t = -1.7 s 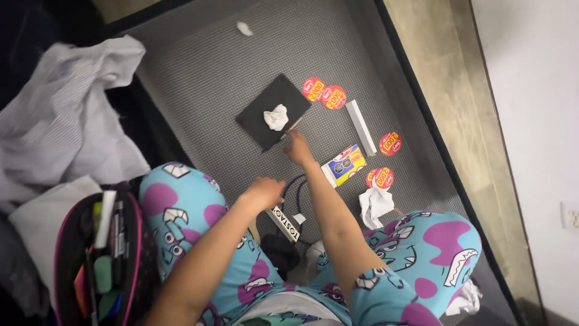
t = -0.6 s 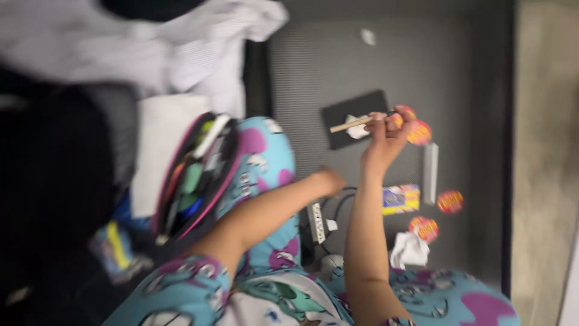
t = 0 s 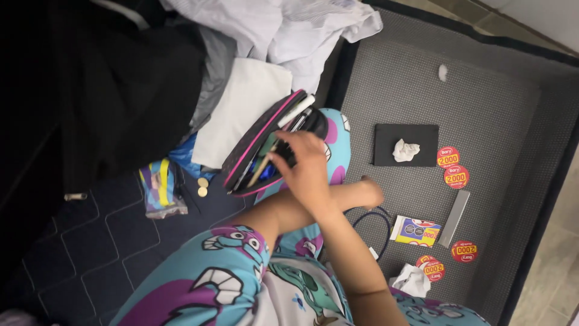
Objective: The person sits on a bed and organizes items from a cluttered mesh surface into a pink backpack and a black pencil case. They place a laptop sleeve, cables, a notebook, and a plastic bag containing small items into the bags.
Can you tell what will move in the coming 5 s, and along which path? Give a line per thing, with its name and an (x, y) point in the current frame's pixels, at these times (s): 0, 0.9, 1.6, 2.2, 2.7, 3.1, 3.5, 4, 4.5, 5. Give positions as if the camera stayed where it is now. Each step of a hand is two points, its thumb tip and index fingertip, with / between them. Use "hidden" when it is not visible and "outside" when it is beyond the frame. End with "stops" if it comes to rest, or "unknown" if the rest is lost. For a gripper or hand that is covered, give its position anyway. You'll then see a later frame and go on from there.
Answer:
wooden pencil: (265, 160) (265, 158) (273, 131) (280, 110) hidden hidden hidden hidden hidden hidden
black pencil case with pink hearts: (271, 145) (271, 138) (273, 125) (283, 114) (278, 118) (272, 112) (282, 112) (284, 108) (232, 81) (215, 58)
left hand: (361, 211)/(360, 203) (235, 186)/(222, 184) (232, 174)/(232, 184) (233, 170)/(225, 147) (237, 156)/(237, 138) (237, 148)/(235, 128) (275, 143)/(257, 105) (288, 105)/(285, 86) (242, 56)/(226, 54) (354, 137)/(355, 130)
right hand: (269, 157)/(278, 136) (273, 155)/(273, 139) (266, 145)/(272, 126) (239, 174)/(239, 168) (281, 125)/(282, 126) (322, 63)/(326, 68) (322, 69)/(326, 70) (319, 67)/(322, 67) (349, 96)/(349, 95) (363, 130)/(363, 128)

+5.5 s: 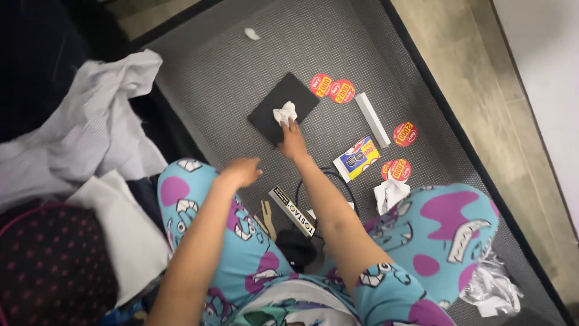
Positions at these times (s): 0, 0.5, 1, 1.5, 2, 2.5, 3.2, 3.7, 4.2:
small crumpled white paper ball: (285, 113) (309, 165) (306, 174) stops
black HATSU notebook: (283, 109) (283, 109) (286, 115) (302, 136) (304, 147) (282, 142) (271, 128) (265, 128) (301, 116)
left hand: (261, 171)/(258, 158) (264, 174)/(262, 160) (269, 176)/(269, 163) (266, 171)/(260, 152) (274, 168)/(276, 152) (264, 170)/(262, 154) (259, 161)/(256, 143) (252, 160)/(244, 143) (237, 157)/(225, 129)
right hand: (279, 144)/(283, 118) (276, 156)/(283, 150) (269, 122)/(258, 111) (285, 133)/(286, 120) (250, 137)/(254, 98) (351, 105)/(378, 91) (280, 138)/(298, 107) (357, 121)/(377, 116) (320, 136)/(325, 119)

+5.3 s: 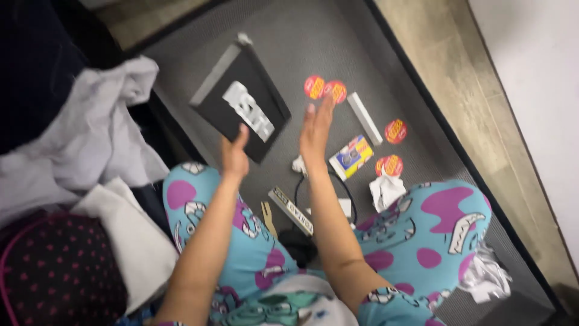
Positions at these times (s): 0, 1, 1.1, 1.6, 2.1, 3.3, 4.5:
black HATSU notebook: (242, 102) (236, 114) (236, 116) (203, 150) (141, 198) (83, 144) outside
left hand: (244, 127)/(240, 117) (234, 131)/(234, 119) (229, 135)/(226, 120) (203, 181)/(204, 166) (180, 236)/(169, 217) (205, 229)/(201, 213) outside/(497, 317)
right hand: (310, 107)/(329, 93) (281, 136)/(297, 122) (301, 144)/(312, 140) (268, 140)/(260, 130) (229, 155)/(217, 149) (213, 150)/(204, 130) outside

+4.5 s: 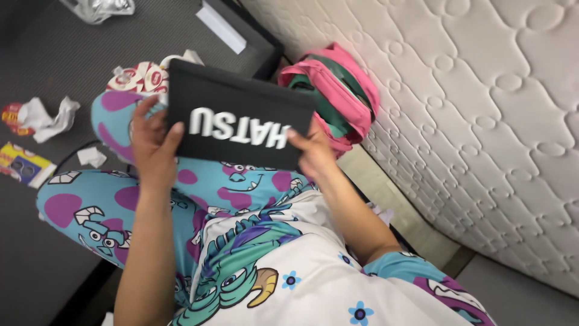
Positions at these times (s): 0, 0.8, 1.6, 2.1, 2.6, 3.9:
black HATSU notebook: (240, 120) (322, 111) (323, 115) (312, 110) (327, 137) hidden
clear plastic bag with white trim: (100, 8) (100, 8) (100, 8) (100, 8) (100, 8) (113, 2)
left hand: (182, 126)/(156, 97) (232, 131)/(226, 120) (296, 137)/(304, 129) (299, 133)/(300, 131) (295, 169)/(294, 154) (178, 83)/(172, 78)
right hand: (288, 134)/(293, 108) (317, 125)/(319, 110) (314, 128)/(316, 119) (314, 127)/(320, 114) (273, 129)/(277, 115) (152, 47)/(150, 34)

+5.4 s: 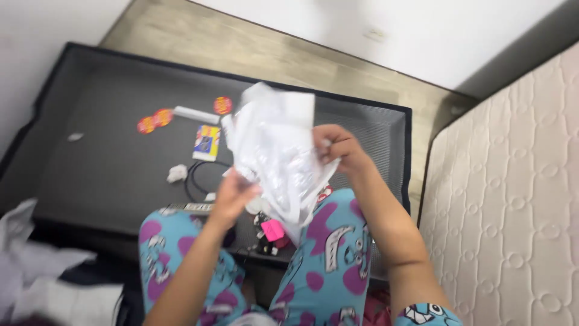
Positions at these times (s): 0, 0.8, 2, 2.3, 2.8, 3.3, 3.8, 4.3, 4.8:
clear plastic bag with white trim: (276, 154) (275, 218) (234, 315) (226, 324) (210, 269) (209, 272) (205, 270) (210, 286) (226, 295)
left hand: (256, 189)/(252, 167) (111, 245)/(112, 245) (189, 300)/(193, 279) (218, 325)/(217, 254) (115, 254)/(111, 258) (104, 273)/(104, 278) (109, 315)/(106, 320) (231, 325)/(209, 294) (166, 296)/(173, 289)
right hand: (331, 157)/(329, 146) (402, 159)/(408, 149) outside outside outside (299, 310)/(275, 311) (310, 262)/(298, 266) (279, 259)/(272, 265) (268, 318)/(264, 300)

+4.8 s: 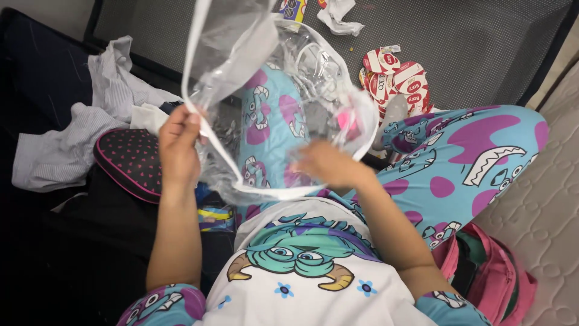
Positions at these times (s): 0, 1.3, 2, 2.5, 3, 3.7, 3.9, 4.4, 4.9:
clear plastic bag with white trim: (276, 109) (248, 119) (331, 143) (234, 90) (258, 129) (272, 137) (265, 140) (268, 145) (269, 150)
left hand: (197, 116)/(204, 112) (134, 147)/(149, 145) (342, 248)/(339, 246) (144, 88)/(126, 94) (167, 176)/(162, 166) (235, 158)/(237, 132) (289, 148)/(269, 99) (267, 155)/(266, 147) (259, 157)/(271, 134)
right hand: (295, 170)/(291, 155) (288, 199)/(292, 176) (271, 143)/(262, 117) (280, 141)/(268, 120) (336, 87)/(312, 86) (300, 145)/(295, 142) (279, 173)/(273, 170) (282, 186)/(273, 187) (282, 196)/(263, 194)

